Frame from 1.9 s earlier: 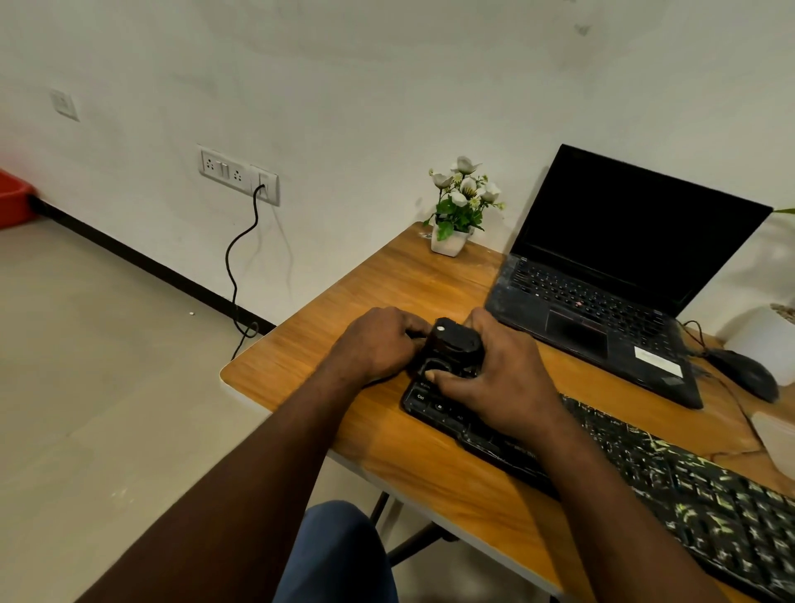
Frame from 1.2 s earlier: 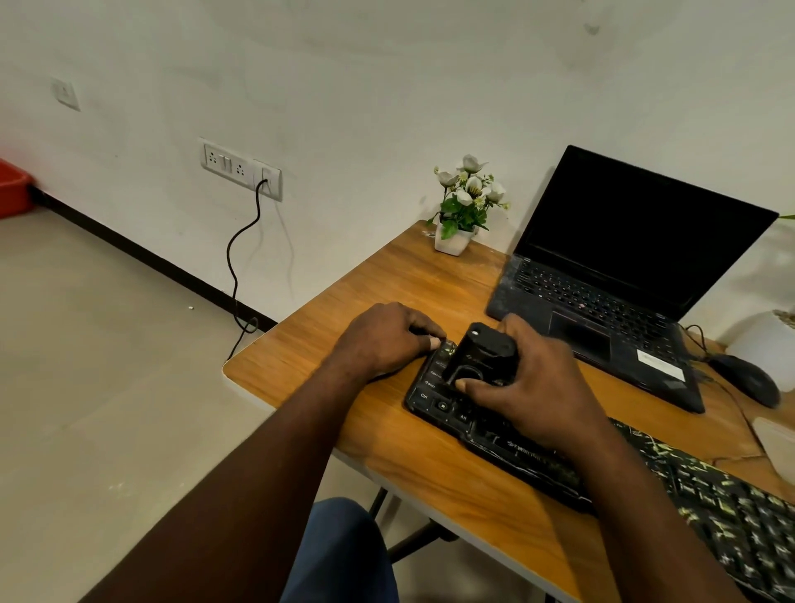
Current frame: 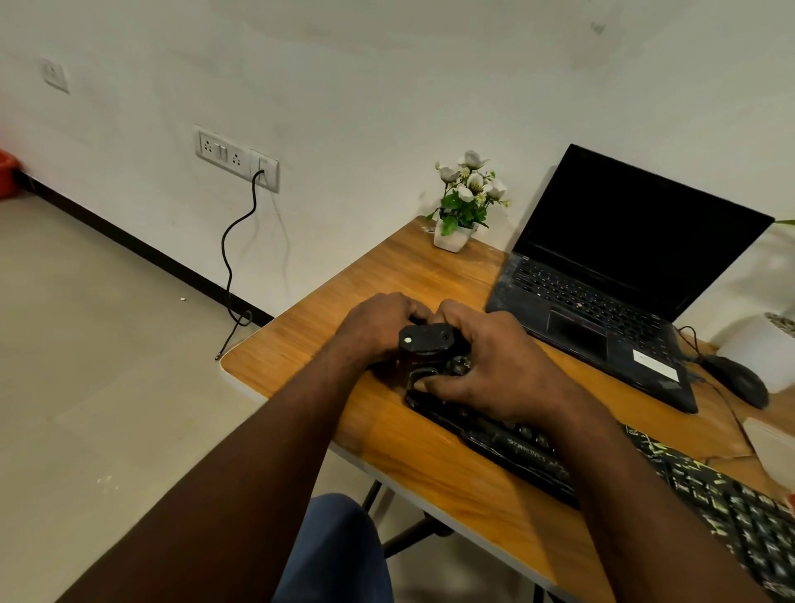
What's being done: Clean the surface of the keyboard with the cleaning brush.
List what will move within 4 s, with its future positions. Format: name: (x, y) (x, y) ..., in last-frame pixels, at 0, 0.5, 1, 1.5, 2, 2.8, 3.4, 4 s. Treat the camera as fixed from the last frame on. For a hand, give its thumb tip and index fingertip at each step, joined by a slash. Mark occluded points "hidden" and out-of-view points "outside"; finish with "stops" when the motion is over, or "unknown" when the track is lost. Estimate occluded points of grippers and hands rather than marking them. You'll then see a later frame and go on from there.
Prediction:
black cleaning brush: (427, 353) (464, 311) (479, 306) (485, 310) (461, 318) (479, 322) (468, 328) (476, 322)
left hand: (427, 329)/(423, 335) (431, 330)/(441, 331) (442, 326)/(441, 327) stops
right hand: (418, 386)/(425, 346) (453, 337)/(471, 303) (463, 333)/(482, 297) (473, 336)/(487, 301) (453, 344)/(469, 309) (469, 351)/(484, 317) (457, 356)/(475, 321) (463, 353)/(480, 318)

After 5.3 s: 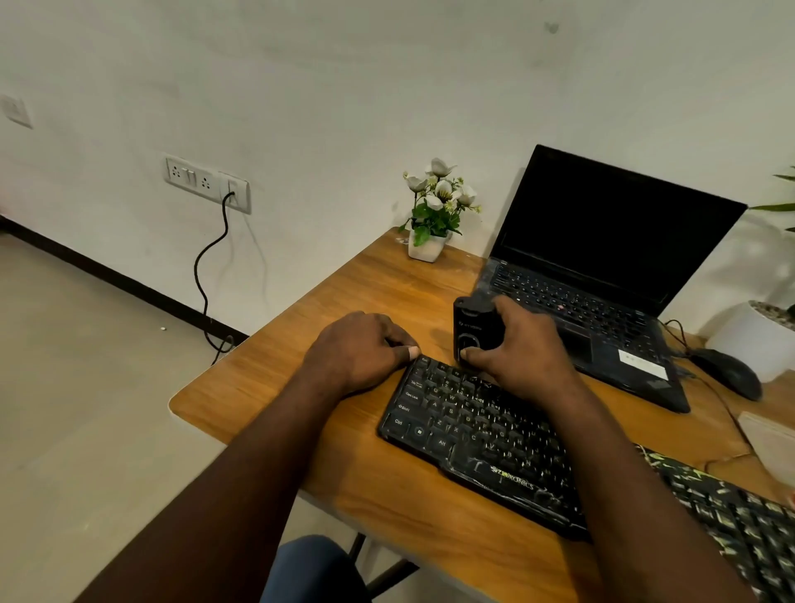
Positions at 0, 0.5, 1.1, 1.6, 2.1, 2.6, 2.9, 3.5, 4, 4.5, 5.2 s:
black cleaning brush: (476, 328) (446, 318) (476, 328) (489, 332) (486, 341) (495, 339) (493, 346) (509, 340) (490, 345) (498, 339) (505, 345)
left hand: (417, 341)/(415, 344) (418, 338)/(416, 349) (423, 340)/(415, 349) (442, 349)/(439, 351) stops
right hand: (461, 354)/(475, 311) (438, 344)/(456, 286) (465, 351)/(484, 303) (473, 354)/(492, 306) (475, 366)/(493, 318) (482, 363)/(500, 318) (481, 371)/(498, 325) (496, 362)/(516, 318) (487, 368)/(500, 318) (490, 362)/(507, 320) (485, 365)/(508, 325)

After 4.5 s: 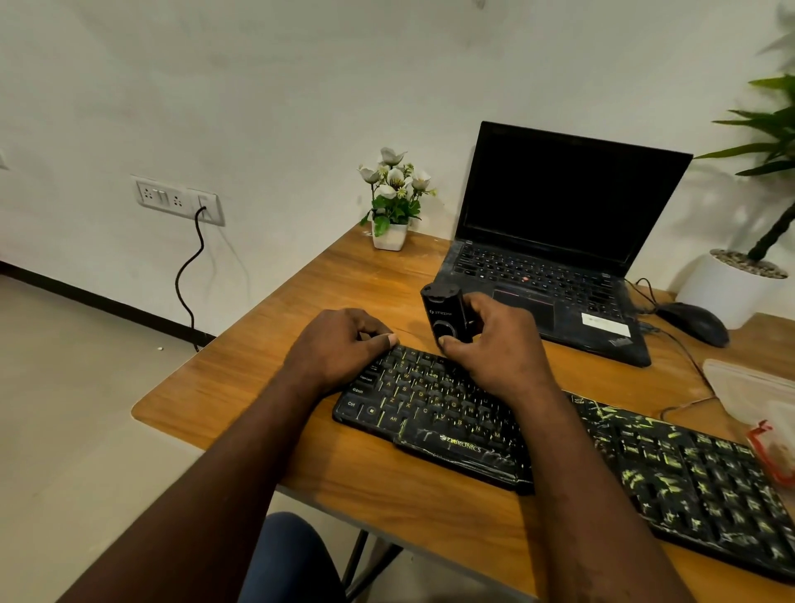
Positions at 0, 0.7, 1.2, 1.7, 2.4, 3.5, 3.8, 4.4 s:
black cleaning brush: (447, 315) (454, 320) (427, 313) (429, 307) (401, 321) (432, 328) (417, 347) (444, 323)
left hand: (394, 332)/(392, 338) (395, 331)/(393, 337) (380, 328)/(386, 331) (372, 328)/(381, 314) (374, 333)/(391, 328) stops
right hand: (440, 338)/(455, 295) (437, 341)/(458, 300) (413, 338)/(428, 298) (415, 332)/(427, 284) (386, 350)/(398, 307) (421, 360)/(431, 311) (408, 381)/(414, 337) (427, 347)/(450, 307)

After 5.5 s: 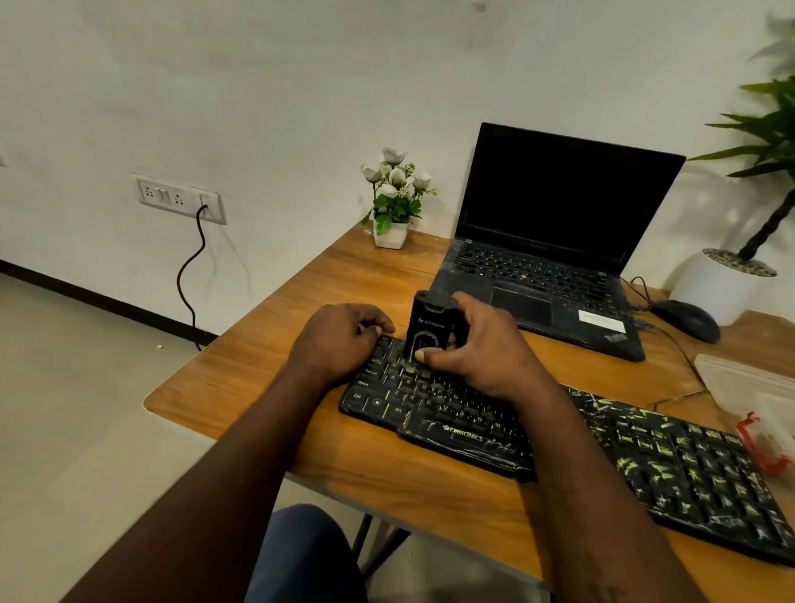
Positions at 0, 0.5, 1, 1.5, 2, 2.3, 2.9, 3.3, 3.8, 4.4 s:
black cleaning brush: (432, 328) (443, 325) (416, 339) (443, 352) (395, 339) (480, 347) (480, 323) (466, 327) (453, 333) (457, 332)
right hand: (420, 358)/(434, 317) (430, 350)/(446, 317) (402, 368)/(423, 333) (429, 379)/(446, 345) (383, 363)/(405, 332) (466, 378)/(478, 340) (460, 349)/(479, 312) (451, 352)/(470, 318) (439, 361)/(454, 322) (443, 358)/(460, 322)

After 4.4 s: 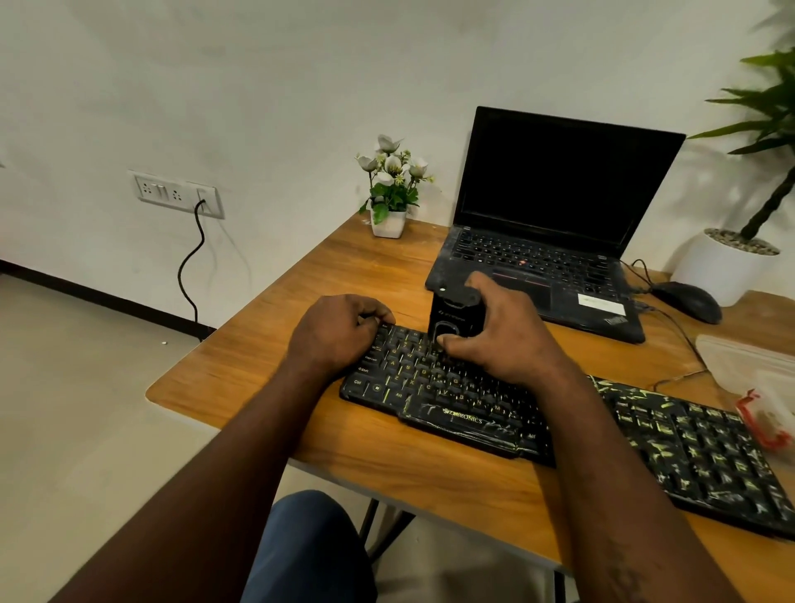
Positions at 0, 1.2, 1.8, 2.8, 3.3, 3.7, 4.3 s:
black cleaning brush: (455, 317) (426, 326) (422, 324) (417, 322) (413, 320) (406, 327) (394, 337)
left hand: (374, 314)/(394, 320) (404, 421)/(402, 318) (406, 420)/(407, 316) (406, 420)/(409, 320) (405, 423)/(412, 332) stops
right hand: (441, 343)/(457, 306) (413, 354)/(426, 315) (417, 353)/(415, 296) (410, 353)/(417, 311) (408, 354)/(411, 312) (399, 356)/(402, 312) (396, 366)/(395, 326)

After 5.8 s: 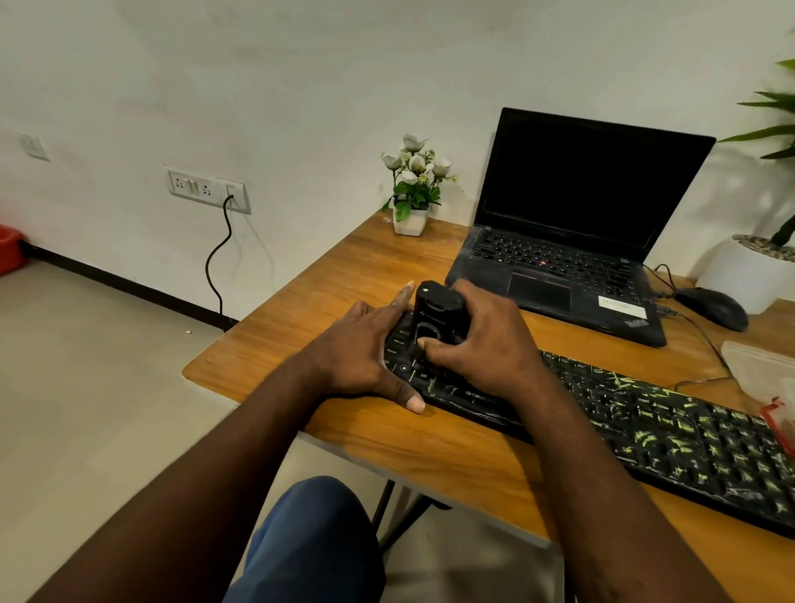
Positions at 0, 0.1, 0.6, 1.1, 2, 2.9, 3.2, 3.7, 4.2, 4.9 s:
black cleaning brush: (437, 317) (426, 331) (471, 324) (452, 341) (439, 341) (433, 341) (418, 353) (467, 398) (526, 415) (543, 430)
right hand: (420, 344)/(436, 310) (413, 359)/(425, 324) (455, 351)/(464, 309) (437, 370)/(446, 330) (436, 368)/(434, 320) (433, 368)/(429, 334) (420, 389)/(418, 351) (449, 416)/(465, 389) (496, 436)/(521, 407) (516, 456)/(540, 411)

